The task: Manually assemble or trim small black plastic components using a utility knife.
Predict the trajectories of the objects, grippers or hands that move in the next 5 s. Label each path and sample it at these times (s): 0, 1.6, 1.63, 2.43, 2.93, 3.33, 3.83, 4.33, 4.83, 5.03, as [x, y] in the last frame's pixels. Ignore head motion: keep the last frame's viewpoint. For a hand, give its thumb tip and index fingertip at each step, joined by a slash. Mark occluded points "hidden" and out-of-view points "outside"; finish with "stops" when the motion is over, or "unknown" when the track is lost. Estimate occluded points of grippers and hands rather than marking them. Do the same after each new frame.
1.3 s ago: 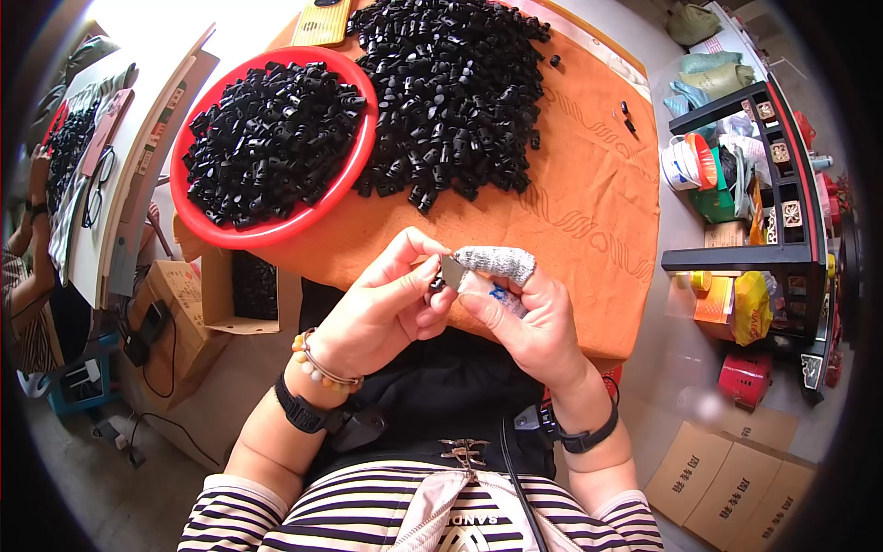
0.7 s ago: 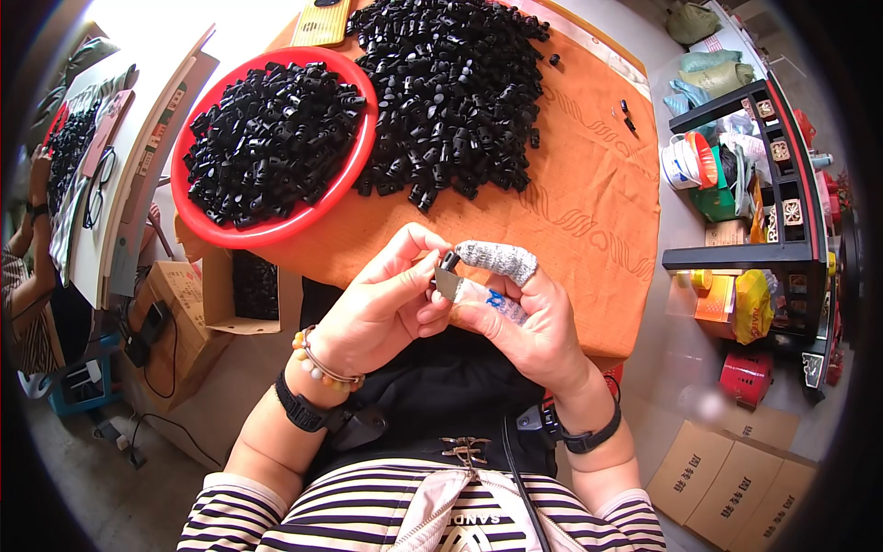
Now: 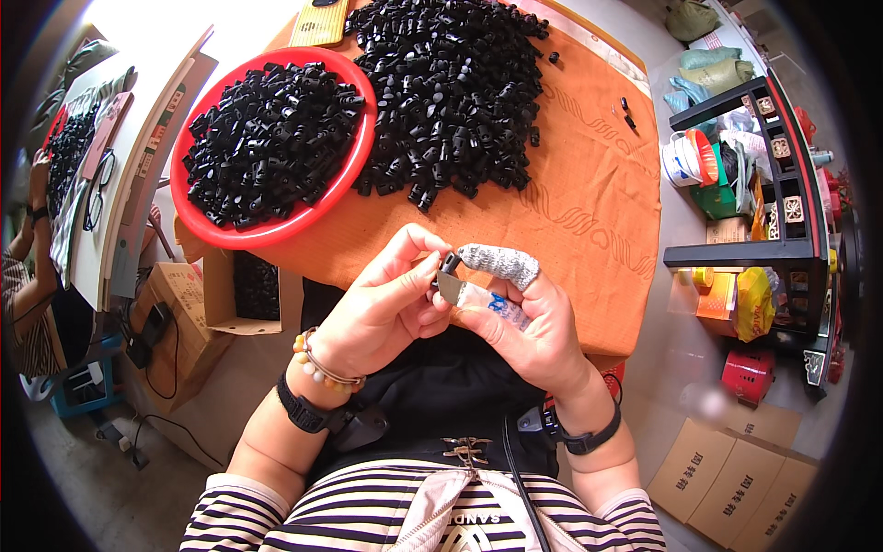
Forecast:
utility knife blade with taped handle: [479, 298] [506, 220] [512, 213] [513, 182] [483, 231] [488, 265] [470, 288] [466, 297] [466, 301] [475, 292]
small black plastic component: [447, 269] [435, 265] [428, 255] hidden hidden hidden hidden hidden hidden hidden
small black plastic component: hidden hidden hidden hidden [466, 238] [441, 263] [434, 258] [437, 269] [438, 275] [434, 286]
left hand: [427, 264]/[440, 253] [427, 269]/[443, 258] [414, 256]/[427, 242] [366, 223]/[378, 197] [439, 251]/[446, 235] [430, 252]/[452, 245] [418, 245]/[439, 246] [421, 248]/[435, 258] [423, 255]/[434, 265] [425, 259]/[437, 267]
right hand: [472, 308]/[469, 260] [483, 239]/[502, 187] [491, 235]/[512, 183] [508, 194]/[535, 137] [472, 246]/[501, 168] [465, 281]/[486, 207] [463, 295]/[472, 235] [455, 304]/[455, 255] [461, 308]/[455, 263] [467, 307]/[460, 264]

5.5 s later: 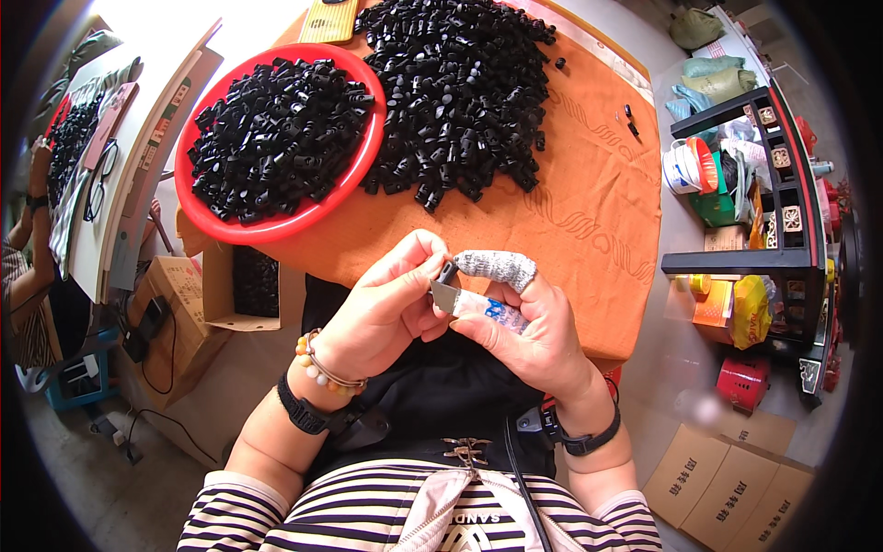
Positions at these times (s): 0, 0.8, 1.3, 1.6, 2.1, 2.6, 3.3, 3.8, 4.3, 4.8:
utility knife blade with taped handle: [475, 306] [487, 286] [471, 249] [491, 238] [573, 210] [538, 185] [487, 261] [477, 292] [474, 297] [474, 298]
small black plastic component: [444, 276] [442, 281] [450, 290] [447, 280] [283, 158] hidden hidden hidden hidden hidden
small black plastic component: hidden hidden hidden hidden hidden hidden [466, 263] [443, 258] [448, 263] [448, 267]
left hand: [430, 255]/[441, 264] [433, 256]/[445, 263] [445, 260]/[456, 267] [437, 259]/[454, 259] [270, 191]/[275, 148] [306, 204]/[332, 162] [450, 254]/[465, 250] [429, 245]/[448, 245] [432, 244]/[447, 251] [432, 246]/[441, 252]
right hand: [467, 317]/[466, 268] [478, 295]/[475, 251] [458, 269]/[462, 213] [480, 248]/[480, 207] [550, 211]/[570, 180] [525, 195]/[548, 151] [466, 276]/[504, 200] [469, 298]/[473, 248] [464, 305]/[469, 255] [467, 305]/[467, 261]

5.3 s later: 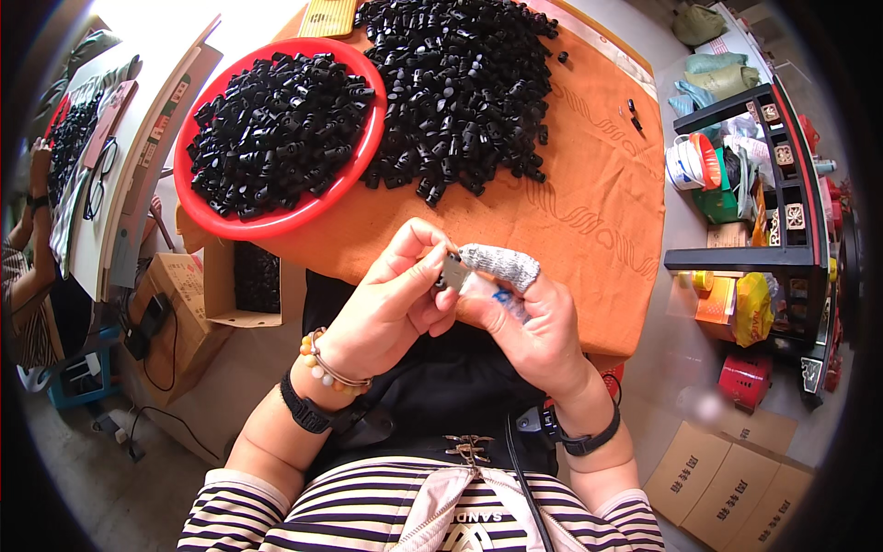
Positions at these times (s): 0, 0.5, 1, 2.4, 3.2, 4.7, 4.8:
utility knife blade with taped handle: [483, 288] [478, 299] [477, 300] [478, 247] [489, 224] [481, 258] [493, 261]
small black plastic component: [446, 273] [452, 267] [451, 268] [457, 275] [426, 245] hidden hidden
left hand: [436, 247]/[444, 252] [438, 247]/[444, 253] [437, 247]/[443, 253] [447, 252]/[458, 261] [411, 234]/[425, 229] [443, 245]/[464, 243] [439, 239]/[467, 243]
right hand: [473, 301]/[470, 258] [471, 307]/[474, 258] [471, 309]/[471, 261] [467, 262]/[474, 208] [472, 240]/[485, 192] [469, 279]/[491, 206] [474, 280]/[497, 205]

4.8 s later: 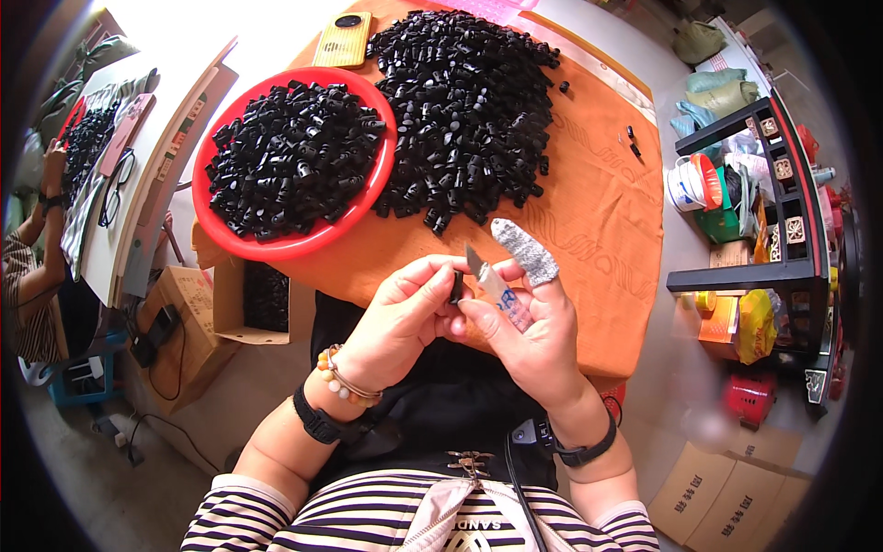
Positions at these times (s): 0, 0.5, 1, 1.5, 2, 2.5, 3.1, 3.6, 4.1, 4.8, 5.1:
utility knife blade with taped handle: [495, 287] [496, 273] [494, 275] [490, 279] [474, 310] [470, 317] stops
small black plastic component: [457, 287] [446, 284] [464, 302] [457, 298] [438, 279] [443, 282] stops
left hand: [445, 267]/[471, 270] [435, 259]/[454, 262] [450, 280]/[474, 284] [447, 279]/[471, 285] [422, 260]/[444, 264] [427, 263]/[447, 267] unknown
right hand: [477, 305]/[500, 235] [497, 292]/[510, 234] [480, 298]/[498, 236] [480, 298]/[486, 245] [467, 319]/[470, 275] [460, 325]/[466, 278] [458, 328]/[462, 283] [465, 332]/[465, 285] stops

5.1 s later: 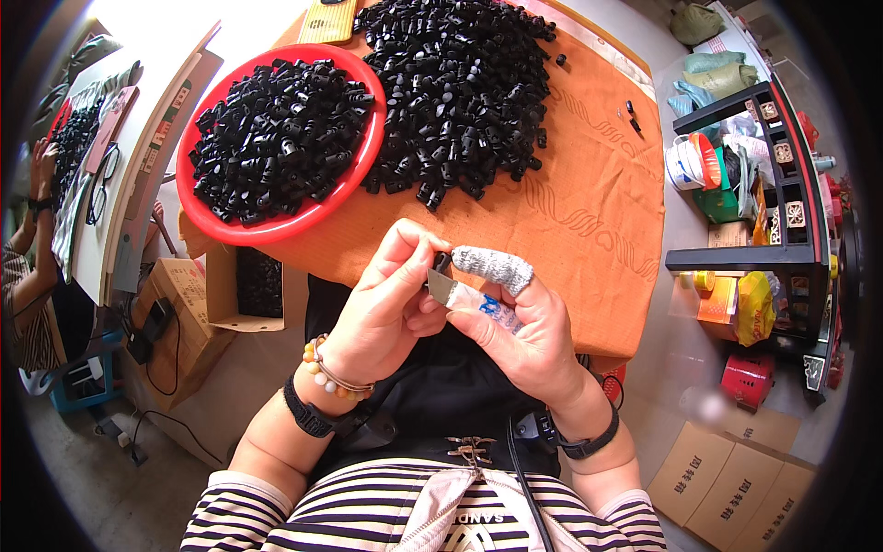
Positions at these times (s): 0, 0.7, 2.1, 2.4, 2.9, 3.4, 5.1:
utility knife blade with taped handle: [469, 299] [467, 304] [478, 289] [476, 284] [484, 282] [494, 273] [487, 274]
left hand: [422, 246]/[439, 253] [419, 243]/[438, 251] [244, 204]/[252, 190] [197, 347]/[211, 279] [264, 471]/[308, 452] [271, 482]/[311, 462] unknown
right hand: [463, 309]/[460, 262] [460, 311]/[461, 263] [473, 307]/[472, 259] [469, 299]/[466, 256] [476, 289]/[477, 251] [487, 278]/[488, 242] [483, 281]/[483, 246]

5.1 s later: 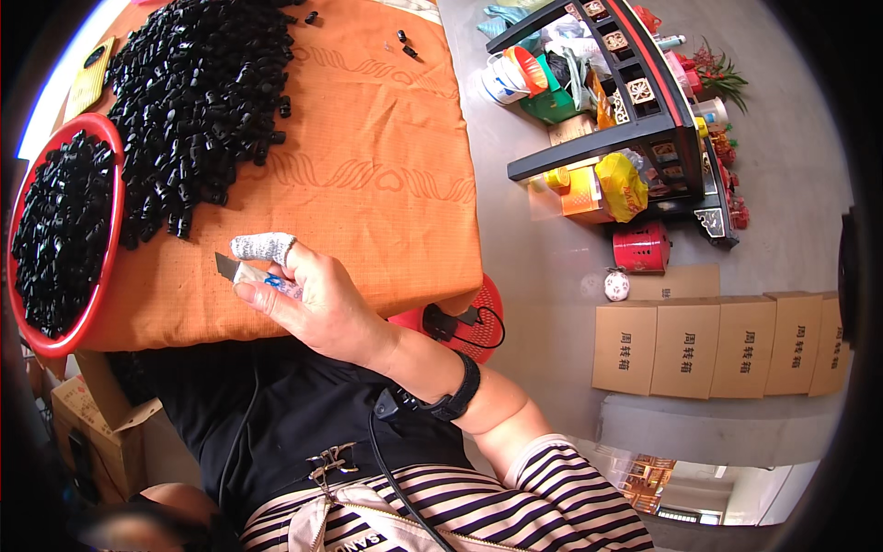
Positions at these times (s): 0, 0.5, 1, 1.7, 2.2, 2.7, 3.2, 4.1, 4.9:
utility knife blade with taped handle: [254, 276] [253, 278] [246, 278] [283, 215] [300, 170] [297, 131] [301, 165] [260, 240] [263, 234]
small black plastic component: hidden hidden hidden hidden hidden hidden [283, 175] [223, 284] [202, 282]
right hand: [249, 286]/[241, 248] [247, 288]/[240, 250] [245, 288]/[238, 252] [267, 238]/[274, 189] [276, 188]/[292, 143] [286, 150]/[305, 97] [288, 186]/[304, 126] [245, 273]/[243, 180] [238, 270]/[247, 185]

